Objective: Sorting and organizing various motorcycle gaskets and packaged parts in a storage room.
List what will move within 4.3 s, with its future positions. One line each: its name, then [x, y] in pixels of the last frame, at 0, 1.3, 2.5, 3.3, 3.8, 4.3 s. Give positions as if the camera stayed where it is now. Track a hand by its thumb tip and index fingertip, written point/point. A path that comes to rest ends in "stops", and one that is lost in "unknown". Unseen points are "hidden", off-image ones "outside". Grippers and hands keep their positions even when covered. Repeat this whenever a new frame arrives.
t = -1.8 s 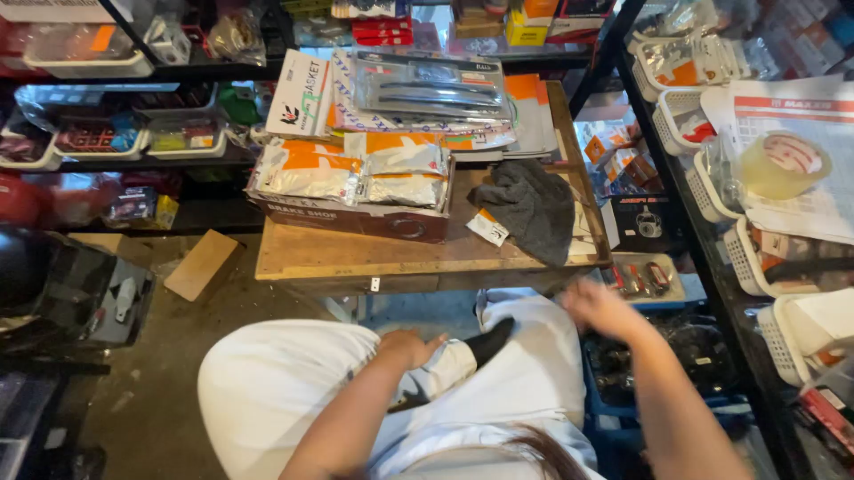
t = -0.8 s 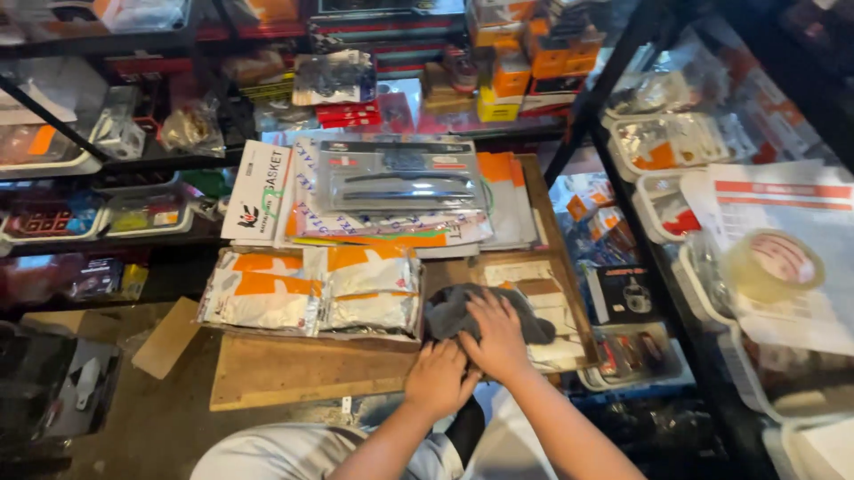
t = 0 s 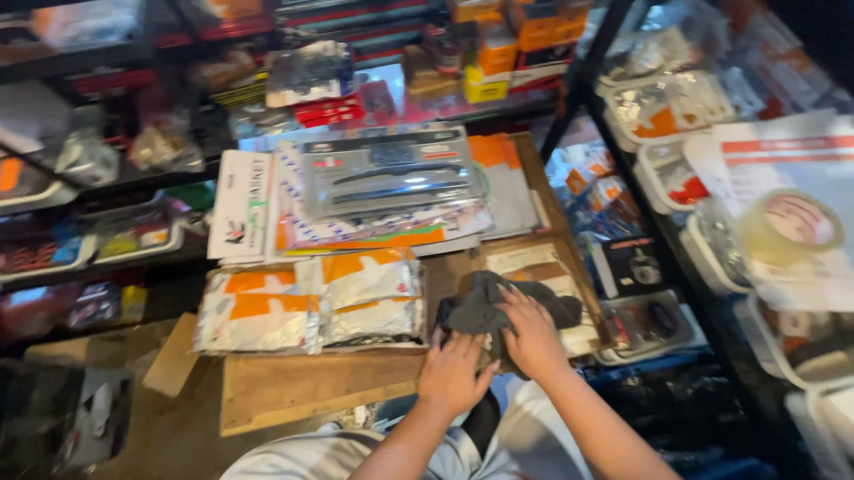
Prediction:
dark gray cloth: [504, 309] [583, 311] [530, 340] [560, 343] [577, 339] [576, 340]
orange and silver foil packet: [370, 277] [370, 270] hidden [516, 348] [571, 261] [549, 255]
left hand: [494, 364]/[480, 334] [368, 304]/[338, 260] [480, 378]/[466, 333] [507, 394]/[514, 343] [562, 307]/[561, 265] [536, 291]/[538, 263]
right hand: [506, 332]/[498, 308] [610, 324]/[611, 311] [502, 358]/[494, 322] [574, 334]/[581, 314] [603, 326]/[600, 314] [600, 326]/[598, 316]

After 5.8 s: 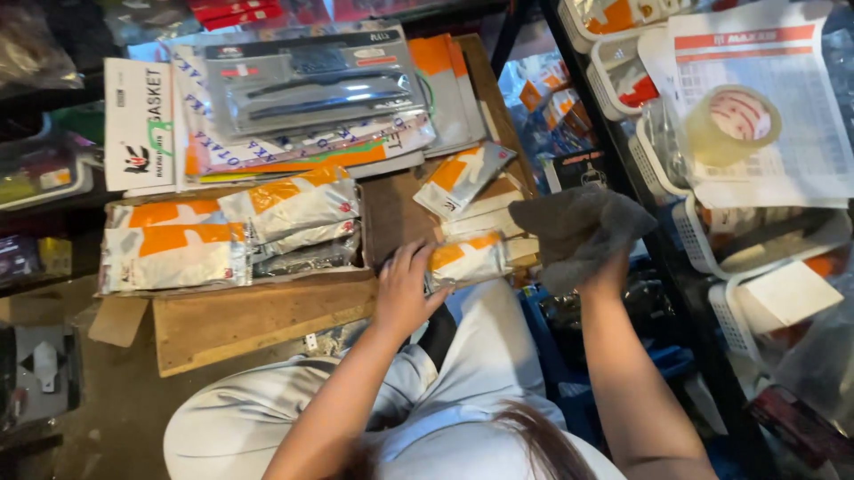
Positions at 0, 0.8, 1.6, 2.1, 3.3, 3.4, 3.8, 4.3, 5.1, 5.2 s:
dark gray cloth: [582, 235] [482, 251] [472, 247] [493, 258] [532, 239] [537, 241] [601, 239] [477, 266] [519, 244] [529, 240]
orange and silver foil packet: [466, 259] hidden hidden [452, 262] [466, 175] stops
orange and silver foil packet: [290, 203] [290, 203] [290, 203] [290, 203] [298, 212] [309, 191] [486, 253] [467, 257] [442, 263] [448, 262]
left hand: [449, 291]/[434, 245] [437, 300]/[431, 266] [435, 303]/[436, 261] [452, 297]/[453, 243] [289, 244]/[280, 177] [303, 232]/[286, 165] [457, 298]/[457, 241] [428, 303]/[413, 284] [428, 294]/[416, 261] [436, 298]/[418, 260]
right hand: [601, 234]/[603, 213] [449, 276]/[448, 245] [462, 265]/[455, 242] [517, 236]/[510, 235] [556, 223]/[551, 214] [564, 217]/[554, 211] [649, 229]/[636, 219] [423, 298]/[412, 272] [483, 263]/[471, 239] [493, 257]/[486, 233]

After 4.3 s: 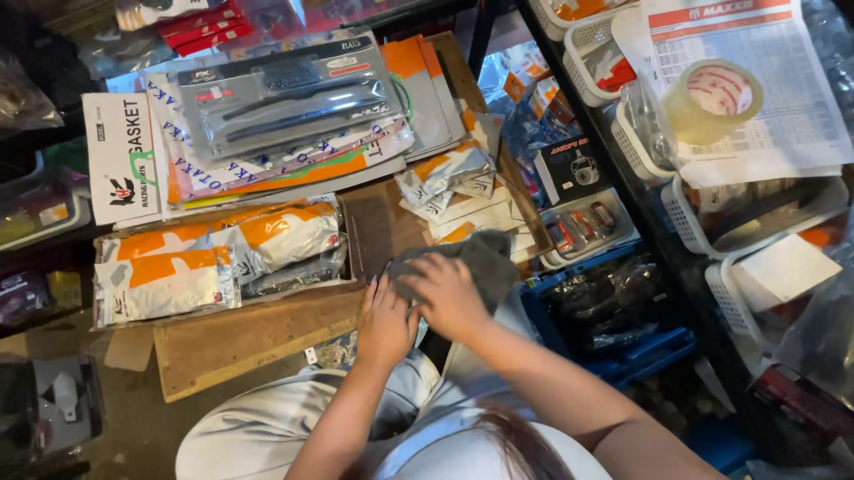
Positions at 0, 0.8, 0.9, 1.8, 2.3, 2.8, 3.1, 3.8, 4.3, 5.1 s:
dark gray cloth: [467, 269] [509, 242] [518, 237] [492, 243] [508, 242] [508, 241] [507, 238] [578, 255] [464, 256] [490, 248]
orange and silver foil packet: [454, 263] [431, 269] [437, 267] [467, 159] [434, 179] stops
orange and silver foil packet with clear back: [166, 284] [166, 284] [166, 284] [166, 284] [166, 284] [182, 289] [151, 308] [437, 242] [429, 235] [427, 257]
left hand: [421, 309]/[405, 291] [420, 301]/[405, 268] [428, 305]/[407, 267] [449, 185]/[441, 161] [269, 244]/[268, 217] [184, 329]/[165, 266] [168, 311]/[143, 297] [435, 285]/[434, 239] [425, 303]/[398, 273] [426, 301]/[400, 263]
right hand: [415, 305]/[402, 280] [475, 265]/[461, 241] [484, 258]/[474, 235] [517, 227]/[510, 224] [525, 226]/[521, 222] [522, 224]/[519, 221] [524, 221]/[520, 220] [617, 236]/[599, 229] [424, 274]/[404, 251] [462, 237]/[462, 218]

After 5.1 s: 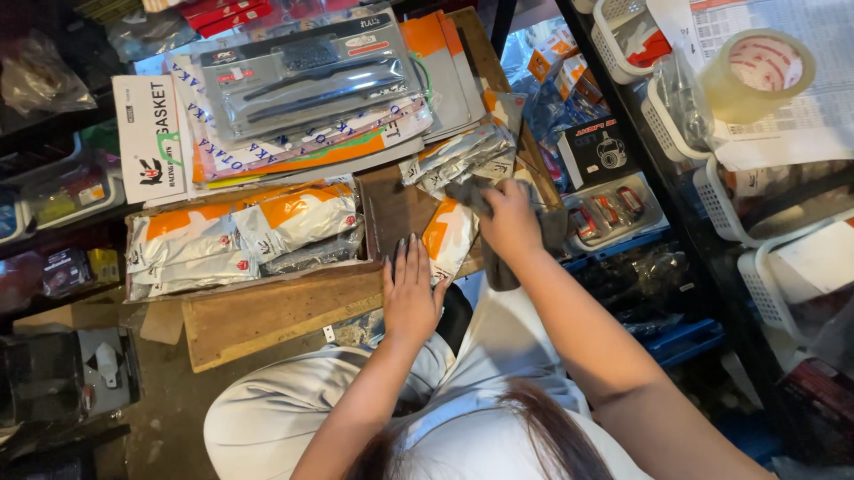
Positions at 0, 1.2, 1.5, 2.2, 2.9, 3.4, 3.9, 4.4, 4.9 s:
dark gray cloth: [514, 229] [512, 244] [512, 244] [520, 235] [525, 236] [527, 238] [528, 234] [462, 261] [468, 255]
orange and silver foil packet with clear back: [450, 237] [469, 236] [470, 235] [472, 145] [461, 150] [466, 146] [466, 229] [464, 235] [449, 253]
left hand: [447, 281]/[422, 243] [456, 292]/[434, 246] [468, 301]/[465, 252] [443, 165]/[442, 140] [424, 184]/[429, 165] [420, 173]/[420, 139] [442, 257]/[442, 221] [448, 291]/[421, 254] [459, 294]/[426, 252]
right hand: [486, 218]/[485, 198] [511, 217]/[514, 206] [513, 218]/[518, 212] [531, 203]/[536, 198] [534, 202]/[538, 197] [541, 200]/[544, 196] [559, 211]/[564, 187] [442, 273]/[428, 250] [460, 252]/[449, 231]

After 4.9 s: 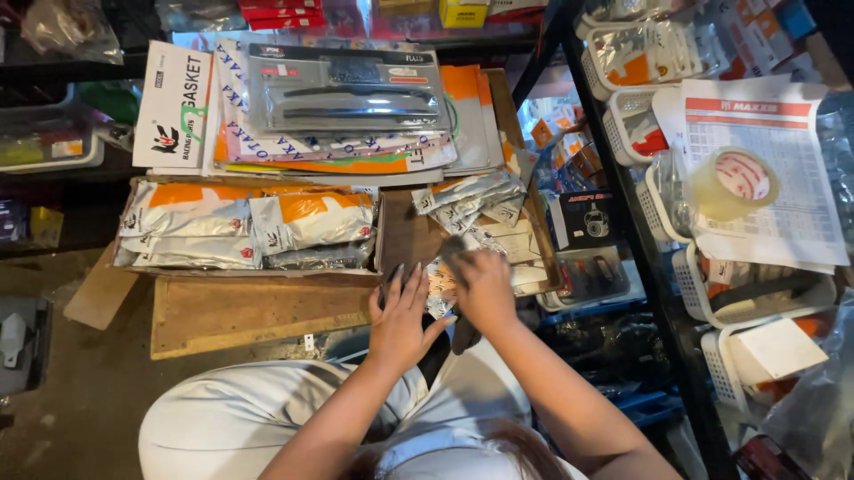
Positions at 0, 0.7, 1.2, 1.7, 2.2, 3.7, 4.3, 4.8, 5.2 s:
dark gray cloth: [464, 287] [452, 341] [489, 273] [478, 277] [481, 280] [511, 291] [486, 283] [476, 274] [478, 279]
orange and silver foil packet with clear back: [443, 283] [466, 262] [442, 280] [434, 285] [434, 285] hidden [458, 262] [449, 269] [441, 275]
left hand: [452, 322]/[426, 276] [451, 311]/[427, 268] [445, 318]/[444, 286] unknown
right hand: [457, 283]/[450, 261] [453, 311]/[454, 292] [465, 270]/[455, 243] [455, 273]/[448, 248] [455, 275]/[446, 249] [464, 290]/[457, 249] [506, 239]/[498, 228] [520, 222]/[494, 225] [522, 223]/[499, 227]

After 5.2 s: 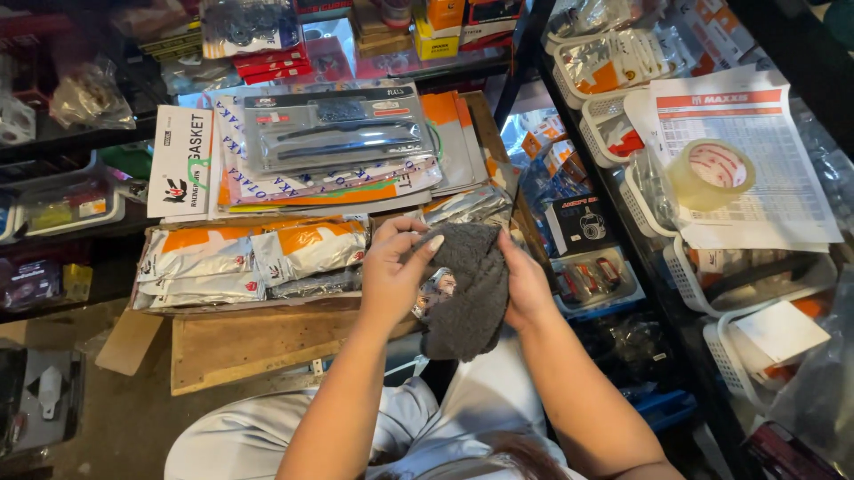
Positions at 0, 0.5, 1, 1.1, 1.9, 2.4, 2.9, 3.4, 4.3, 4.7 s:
dark gray cloth: [467, 289] [474, 286] [473, 305] [494, 288] [485, 277] [501, 272] [509, 285] stops
orange and silver foil packet with clear back: [435, 289] [441, 287] [446, 308] [448, 280] [452, 289] [459, 284] [485, 186] [455, 176] [455, 209] [455, 209]
left hand: [441, 244]/[432, 257] [451, 252]/[442, 248] [441, 289]/[439, 258] [438, 309]/[428, 271] [450, 329]/[430, 292] [431, 327]/[436, 292] [450, 216]/[450, 201] [424, 193]/[429, 182] [341, 255]/[334, 223] [316, 283]/[295, 229]
right hand: [506, 232]/[486, 238] [517, 234]/[490, 236] [468, 269]/[475, 243] [491, 244]/[498, 226] [474, 272]/[473, 246] [503, 258]/[505, 246] [529, 247]/[525, 246] stops

